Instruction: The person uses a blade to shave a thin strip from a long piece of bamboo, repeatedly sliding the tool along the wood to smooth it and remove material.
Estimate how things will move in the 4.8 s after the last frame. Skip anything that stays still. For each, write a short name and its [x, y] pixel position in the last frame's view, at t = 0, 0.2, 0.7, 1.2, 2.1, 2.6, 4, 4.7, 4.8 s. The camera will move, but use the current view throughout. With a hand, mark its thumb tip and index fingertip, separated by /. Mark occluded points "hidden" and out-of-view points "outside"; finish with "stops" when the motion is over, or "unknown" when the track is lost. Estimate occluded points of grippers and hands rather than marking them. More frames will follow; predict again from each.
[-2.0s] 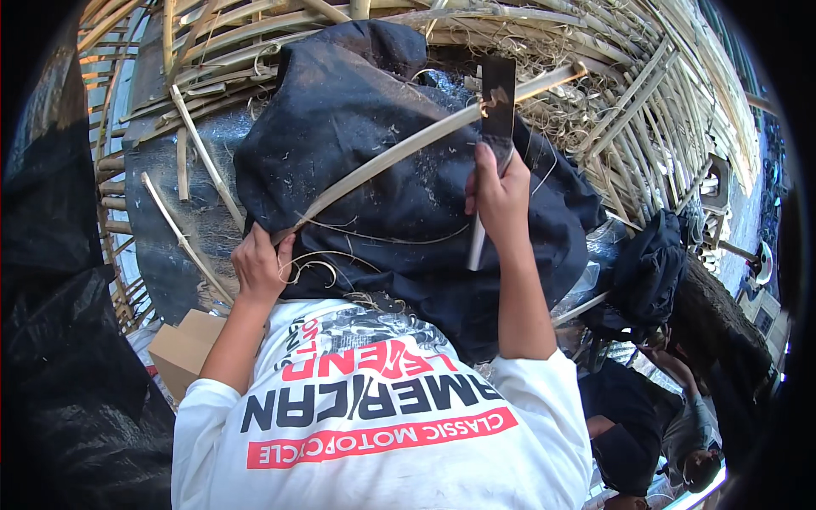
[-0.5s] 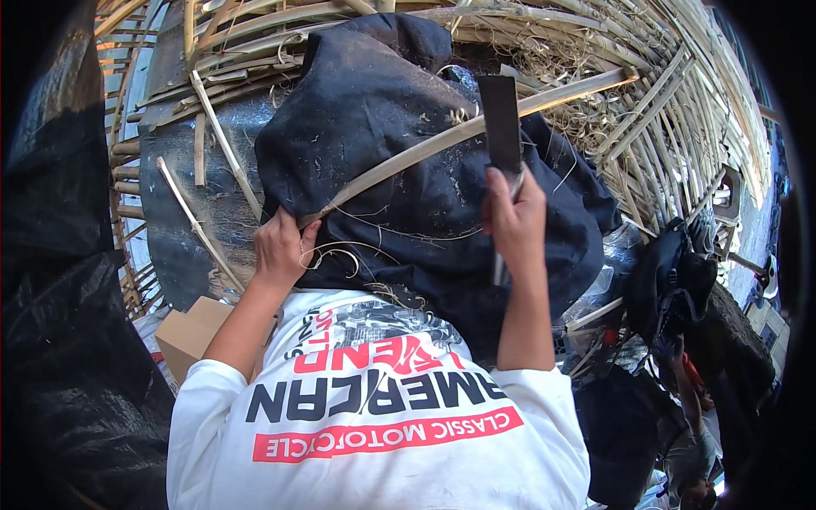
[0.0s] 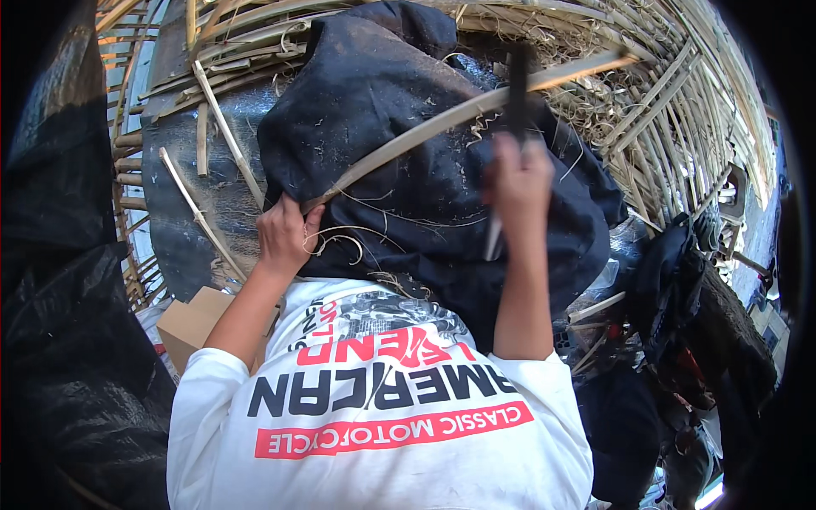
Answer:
long bamboo strip: [453, 117] [463, 117] [450, 125] [455, 130] [465, 129] [469, 135] [479, 131] [468, 141] [463, 131]
broad-bladed metal knife: [513, 138] [507, 140] [484, 158] [476, 172] [520, 172] [506, 172] [457, 179] [404, 211] [412, 203]
right hand: [498, 135]/[497, 149] [490, 148]/[495, 161] [474, 167]/[479, 177] [463, 177]/[472, 188] [502, 168]/[498, 178] [463, 178]/[468, 181] [435, 194]/[446, 196] [402, 217]/[416, 217] [404, 215]/[416, 216]

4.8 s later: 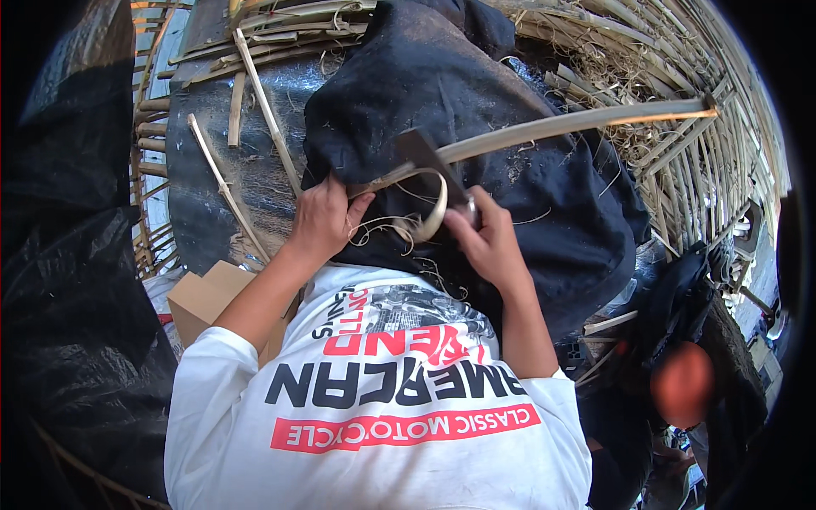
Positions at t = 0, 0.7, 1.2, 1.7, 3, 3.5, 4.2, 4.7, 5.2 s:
long bamboo strip: [516, 134] [530, 102] [523, 103] [524, 103] [533, 95] [519, 90] [513, 82] [430, 146] [434, 97]
broad-bladed metal knife: [459, 198] [480, 156] [470, 166] [465, 169] [497, 158] [457, 168] [473, 180] [535, 201] [532, 204]
curled bamboo shaving: [433, 217] [433, 217] [433, 217] [433, 217] [433, 217] [433, 217] [375, 174] [192, 172] [203, 136]
left hand: [370, 193]/[355, 166] [393, 162]/[365, 157] [397, 163]/[372, 155] [397, 163]/[372, 152] [397, 166]/[373, 156] [395, 165]/[371, 148] [369, 172]/[349, 160] [248, 241]/[216, 243] [212, 205]/[204, 234]
right hand: [451, 209]/[461, 211] [477, 164]/[486, 173] [467, 172]/[476, 177] [462, 174]/[467, 183] [474, 160]/[462, 180] [444, 171]/[442, 187] [459, 186]/[458, 197] [510, 205]/[510, 214] [492, 202]/[507, 193]

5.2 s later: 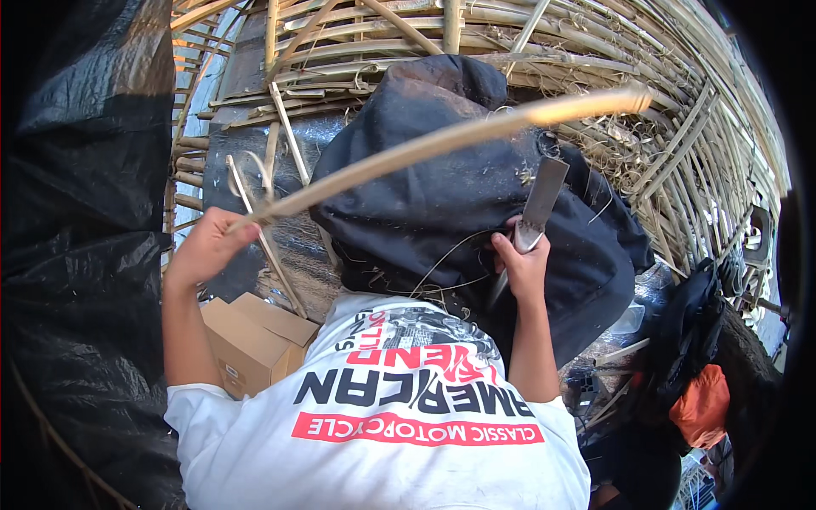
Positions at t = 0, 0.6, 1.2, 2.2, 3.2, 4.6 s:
long bamboo strip: [433, 144] [500, 128] [503, 118] [507, 108] [502, 101] [491, 106]
broad-bladed metal knife: [527, 233] [522, 223] [452, 183] [481, 177] [444, 201] [453, 197]
curled bamboo shaving: [252, 166] [357, 149] [401, 193] stops
left hand: [253, 223]/[242, 249] [399, 173]/[367, 168] [414, 181]/[383, 170] [433, 213]/[382, 167] [426, 222]/[378, 171] [426, 221]/[378, 170]
right hand: [490, 234]/[504, 226] [513, 230]/[517, 220] [453, 186]/[453, 193] [482, 174]/[466, 188] [451, 187]/[442, 212] [455, 185]/[441, 206]

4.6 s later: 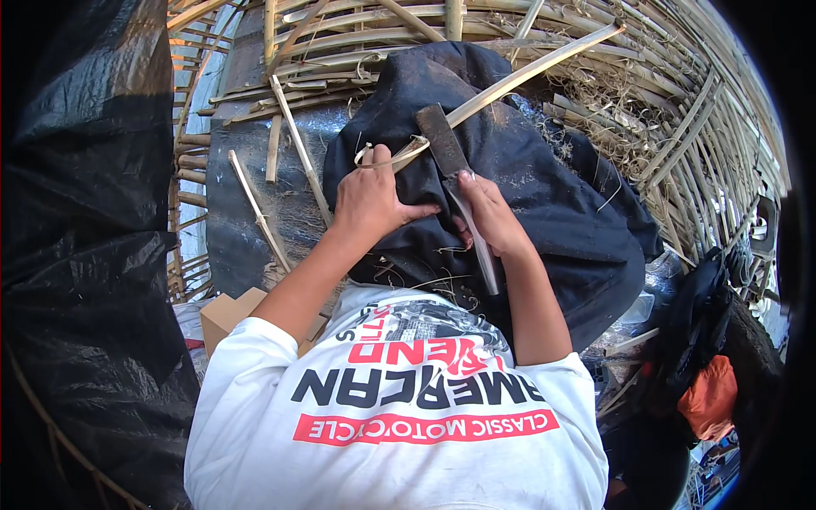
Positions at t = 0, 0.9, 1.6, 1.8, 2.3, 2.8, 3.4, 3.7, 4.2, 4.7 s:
long bamboo strip: [495, 92] [489, 66] [489, 68] [488, 68] [498, 62] [497, 94] [497, 88] [504, 94] [511, 139] [528, 123]
broad-bladed metal knife: [459, 185] [469, 179] [465, 183] [481, 165] [468, 144] [492, 148] [510, 186] [680, 267] [658, 262] [622, 175]
curled bamboo shaving: [383, 159] [383, 159] [383, 159] [383, 159] [397, 187] [419, 181] [439, 223] [657, 231] hidden hidden
left hand: [432, 211]/[381, 160] [426, 215]/[380, 162] [421, 218]/[385, 164] [424, 215]/[386, 165] [422, 212]/[387, 167] [426, 211]/[387, 162] [422, 211]/[381, 160] [416, 196]/[377, 168] [382, 175]/[365, 172] [399, 214]/[362, 163]
right hand: [461, 173]/[447, 195] [470, 176]/[462, 192] [456, 176]/[450, 205] [441, 173]/[459, 173] [429, 154]/[448, 148] [452, 157]/[470, 146] [472, 197]/[490, 188] [681, 247]/[690, 249] [649, 258]/[656, 258] [625, 174]/[616, 165]

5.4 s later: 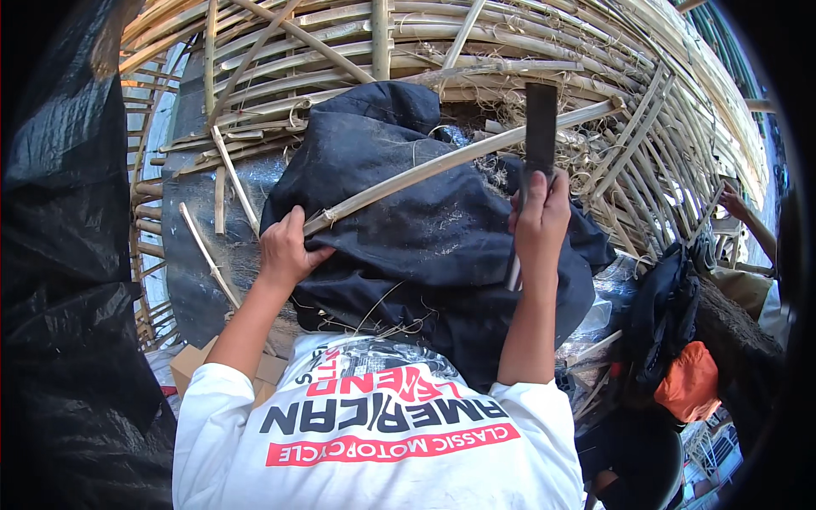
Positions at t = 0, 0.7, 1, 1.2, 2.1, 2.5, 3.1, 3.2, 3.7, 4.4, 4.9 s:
long bamboo strip: [453, 158] [446, 170] [445, 173] [453, 166] [450, 169] [458, 160] [450, 155] [452, 158] [451, 150] [450, 135] [450, 148]
broad-bladed metal knife: [535, 178] [464, 208] [458, 212] [498, 192] [446, 221] [461, 211] [439, 215] [476, 205] [440, 204] [389, 234] [388, 242]
right hand: [521, 178]/[519, 184] [464, 208]/[468, 209] [458, 206]/[464, 205] [496, 192]/[493, 193] [445, 215]/[455, 209] [463, 208]/[470, 206] [440, 215]/[449, 214] [440, 211]/[452, 209] [430, 210]/[441, 211] [388, 243]/[402, 234] [386, 240]/[399, 240]

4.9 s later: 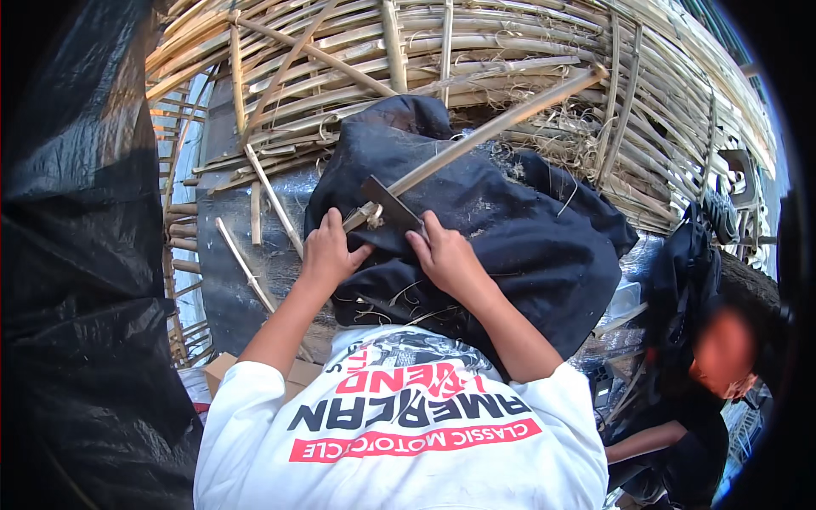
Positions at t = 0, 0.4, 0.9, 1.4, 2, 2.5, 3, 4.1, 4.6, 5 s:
long bamboo strip: [465, 144] [463, 145] [467, 141] [464, 139] [447, 144] [444, 130] [434, 135] [419, 136] [474, 66] [452, 76]
broad-bladed metal knife: [418, 229] [444, 217] [438, 220] [415, 240] [413, 238] [439, 228] [406, 236] [465, 263] [530, 248] [547, 260]
left hand: [372, 246]/[334, 215] [383, 253]/[336, 217] [377, 258]/[336, 219] [378, 257]/[336, 221] [382, 255]/[335, 224] [384, 262]/[338, 226] [383, 265]/[338, 228] [367, 252]/[337, 240] [516, 279]/[497, 233] [532, 292]/[514, 226]
right hand: [417, 227]/[428, 228] [434, 214]/[442, 217] [425, 227]/[423, 235] [414, 232]/[408, 248] [407, 231]/[409, 247] [438, 221]/[432, 238] [402, 230]/[408, 248] [440, 297]/[446, 271] [477, 262]/[505, 241] [502, 264]/[525, 250]

